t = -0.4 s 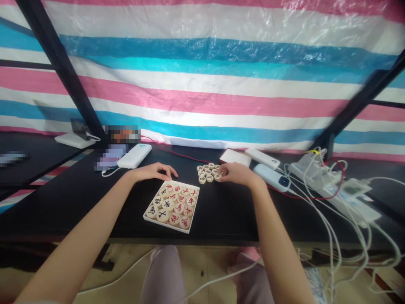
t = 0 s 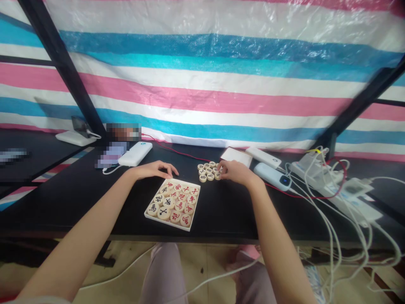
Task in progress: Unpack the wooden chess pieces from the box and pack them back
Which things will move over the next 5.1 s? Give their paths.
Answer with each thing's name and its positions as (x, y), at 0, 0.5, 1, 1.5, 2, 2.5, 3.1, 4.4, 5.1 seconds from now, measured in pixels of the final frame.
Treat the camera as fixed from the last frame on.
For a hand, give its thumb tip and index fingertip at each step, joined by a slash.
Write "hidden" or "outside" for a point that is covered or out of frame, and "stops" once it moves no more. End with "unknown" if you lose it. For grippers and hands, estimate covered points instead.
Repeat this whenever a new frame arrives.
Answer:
round wooden piece, black character: (169, 202) (169, 202) (172, 203) (226, 170) (223, 170) hidden hidden hidden hidden
round wooden piece, black advisor character: (163, 212) (163, 212) (163, 212) (163, 212) (163, 212) (163, 212) (171, 215) hidden hidden
round wooden piece, black character: hidden hidden hidden (164, 191) (164, 191) (164, 191) (164, 191) (164, 191) (206, 177)
right hand: (222, 177)/(219, 172) (181, 203)/(170, 195) (174, 213)/(176, 208) (229, 171)/(226, 169) (227, 174)/(224, 174) (212, 173)/(210, 172) (171, 224)/(161, 222) (184, 194)/(176, 185) (201, 180)/(201, 176)

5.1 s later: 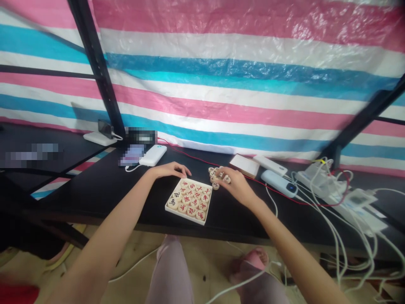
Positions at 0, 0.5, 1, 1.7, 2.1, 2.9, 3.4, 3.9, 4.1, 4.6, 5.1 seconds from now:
white square chess box: (189, 200) (188, 200) (189, 200) (189, 199) (189, 199) (189, 199) (188, 199) (187, 199) (185, 194) (181, 185) (183, 183)
round wooden piece, black character: (221, 177) (223, 185) (225, 185) (225, 185) (225, 185) (225, 185) (225, 185) hidden hidden hidden hidden
round wooden piece, black cannon character: (177, 194) (177, 194) (178, 194) (232, 184) (230, 183) hidden hidden hidden hidden hidden hidden
round wooden piece, black horse character: (172, 202) (172, 202) (172, 202) (172, 202) (172, 202) (218, 184) (237, 187) stops
round wooden piece, red character: hidden hidden hidden hidden hidden (184, 183) (184, 183) (184, 183) (182, 178) (178, 168) (187, 159)
left hand: (185, 179)/(185, 179) (185, 178)/(184, 178) (186, 177)/(184, 178) (185, 178)/(185, 178) (185, 178)/(185, 178) (186, 177)/(185, 178) (186, 177)/(184, 178) (185, 178)/(186, 179) (184, 173)/(186, 172) (179, 164)/(180, 166) (180, 164)/(180, 167)
right hand: (215, 180)/(215, 176) (224, 184)/(220, 184) (178, 198)/(173, 197) (233, 187)/(230, 184) (232, 184)/(228, 179) (220, 186)/(217, 182) (244, 188)/(239, 188) (196, 187)/(193, 187) (186, 179)/(187, 178) (180, 170)/(179, 168) (185, 161)/(187, 159)

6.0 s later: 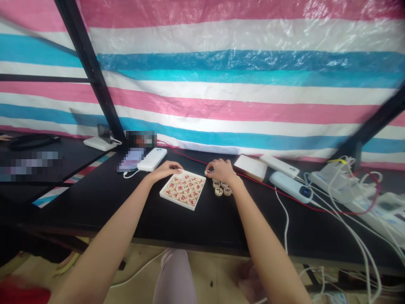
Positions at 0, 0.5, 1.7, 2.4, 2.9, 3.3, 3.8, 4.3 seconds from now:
white square chess box: (183, 190) (179, 195) (179, 196) (179, 196) (178, 196) (177, 196) (180, 199) (182, 198)
round wooden piece, red character: (194, 180) hidden (190, 182) (195, 168) (196, 172) (195, 173) (195, 173) hidden
round wooden piece, red character: (201, 182) (201, 182) (201, 182) (201, 182) (201, 182) (195, 188) (203, 185) (199, 180)
left hand: (182, 172)/(183, 172) (178, 174)/(183, 175) (178, 175)/(182, 177) (177, 175)/(181, 177) (177, 175)/(181, 178) (175, 175)/(180, 177) (175, 177)/(178, 179) (177, 178)/(181, 178)
right hand: (208, 173)/(208, 171) (185, 185)/(183, 174) (190, 186)/(187, 179) (192, 170)/(192, 167) (194, 173)/(193, 170) (196, 193)/(193, 189) (201, 191)/(197, 188) (197, 186)/(194, 183)

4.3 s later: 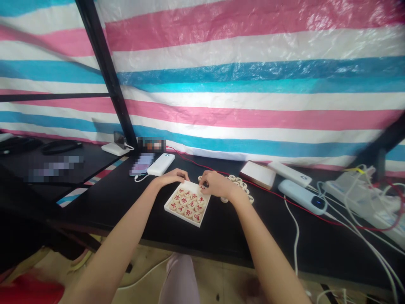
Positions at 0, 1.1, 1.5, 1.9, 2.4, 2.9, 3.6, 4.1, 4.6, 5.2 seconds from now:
white square chess box: (188, 203) (181, 209) (181, 209) (181, 209) (179, 209) (179, 209) (182, 207) stops
round wooden piece, red character: (204, 186) (193, 181) (195, 179) hidden hidden hidden hidden hidden hidden hidden
round wooden piece, red character: hidden (177, 194) (177, 194) (177, 194) (183, 191) (186, 191) (198, 181) (195, 183) stops
round wooden piece, red character: hidden hidden hidden hidden hidden hidden (178, 195) (178, 195) (179, 196) (204, 182)
right hand: (203, 191)/(200, 189) (192, 182)/(193, 183) (195, 179)/(196, 179) (190, 201)/(185, 195) (182, 197)/(183, 192) (187, 196)/(185, 191) (199, 184)/(198, 180) (197, 184)/(195, 181) (180, 199)/(178, 198) (203, 185)/(207, 181)

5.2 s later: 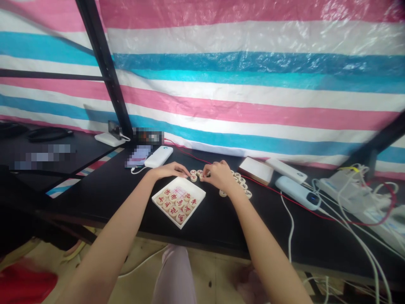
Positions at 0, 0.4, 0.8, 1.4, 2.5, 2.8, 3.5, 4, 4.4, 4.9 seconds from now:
white square chess box: (179, 200) (179, 200) (178, 200) (179, 201) (178, 201) (178, 201) (180, 200) (180, 201) (178, 202) (171, 210)
round wooden piece, red character: (187, 197) (187, 197) (187, 197) (207, 177) hidden hidden (207, 177) stops
round wooden piece, red character: (194, 202) (194, 202) (194, 202) (194, 202) (194, 198) (195, 194) (214, 176) stops
round wooden piece, red character: hidden hidden hidden hidden hidden hidden (175, 198) (175, 198) (175, 198) (168, 203)
right hand: (201, 179)/(205, 176) (200, 179)/(203, 178) (188, 201)/(187, 196) (205, 178)/(206, 177) (193, 204)/(193, 196) (193, 199)/(193, 194) (215, 176)/(214, 175) (216, 176)/(214, 176) (189, 195)/(185, 191) (175, 201)/(169, 201)

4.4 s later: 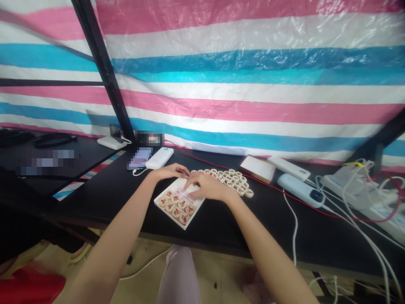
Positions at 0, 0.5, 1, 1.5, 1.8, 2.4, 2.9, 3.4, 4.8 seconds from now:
white square chess box: (180, 202) (173, 210) (173, 211) (173, 210) (174, 209) stops
round wooden piece, red character: (176, 198) (170, 203) (170, 203) (173, 203) (176, 199) (189, 179) (195, 183) hidden (196, 183)
round wooden piece, red character: hidden hidden hidden (176, 210) (176, 210) (176, 210) (176, 210) (178, 210) (204, 183)
right hand: (190, 195)/(186, 191) (176, 201)/(171, 201) (173, 206)/(171, 206) (175, 204)/(176, 201) (183, 201)/(175, 198) (188, 183)/(185, 178) (199, 185)/(194, 186) (182, 214)/(175, 210) (202, 187)/(203, 185)

